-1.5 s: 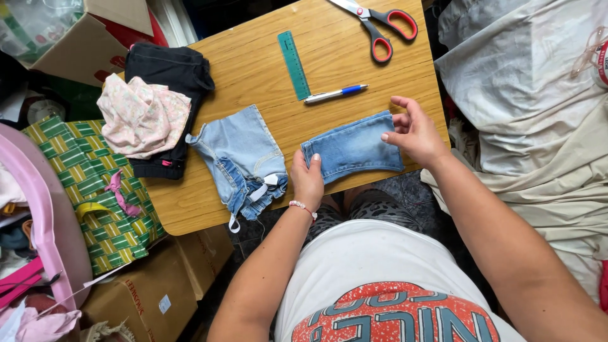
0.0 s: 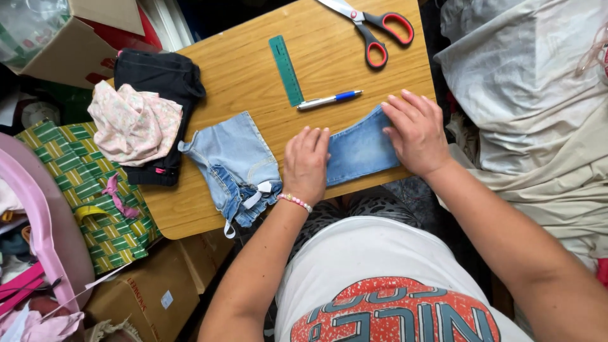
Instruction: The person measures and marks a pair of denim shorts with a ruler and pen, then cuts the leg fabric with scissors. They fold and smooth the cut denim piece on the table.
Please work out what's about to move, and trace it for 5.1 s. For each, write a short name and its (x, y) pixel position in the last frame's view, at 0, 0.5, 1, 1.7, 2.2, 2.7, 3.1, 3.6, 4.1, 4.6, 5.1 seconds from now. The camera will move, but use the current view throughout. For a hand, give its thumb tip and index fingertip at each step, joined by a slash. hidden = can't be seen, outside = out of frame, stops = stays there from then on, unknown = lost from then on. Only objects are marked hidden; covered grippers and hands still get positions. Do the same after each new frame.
cut blue denim leg piece: (359, 149) (351, 155) (348, 143) (357, 141) (348, 145) (345, 147) (347, 147) (347, 147) (353, 141) stops
left hand: (329, 161)/(328, 132) (312, 164)/(312, 156) (329, 192)/(338, 177) (355, 179)/(350, 137) (322, 192)/(312, 174) (320, 193)/(320, 184) (324, 189)/(322, 189) (325, 189)/(323, 190) (356, 193)/(359, 152) (360, 204)/(362, 156) (361, 203)/(363, 156)
right hand: (381, 134)/(381, 107) (380, 135)/(376, 127) (399, 158)/(393, 156) (399, 175)/(419, 130) (379, 163)/(379, 161) (380, 157)/(375, 161) (380, 156)/(382, 159) (382, 156)/(381, 160) (374, 114)/(371, 107) (371, 110)/(371, 110) (371, 111)/(373, 111)

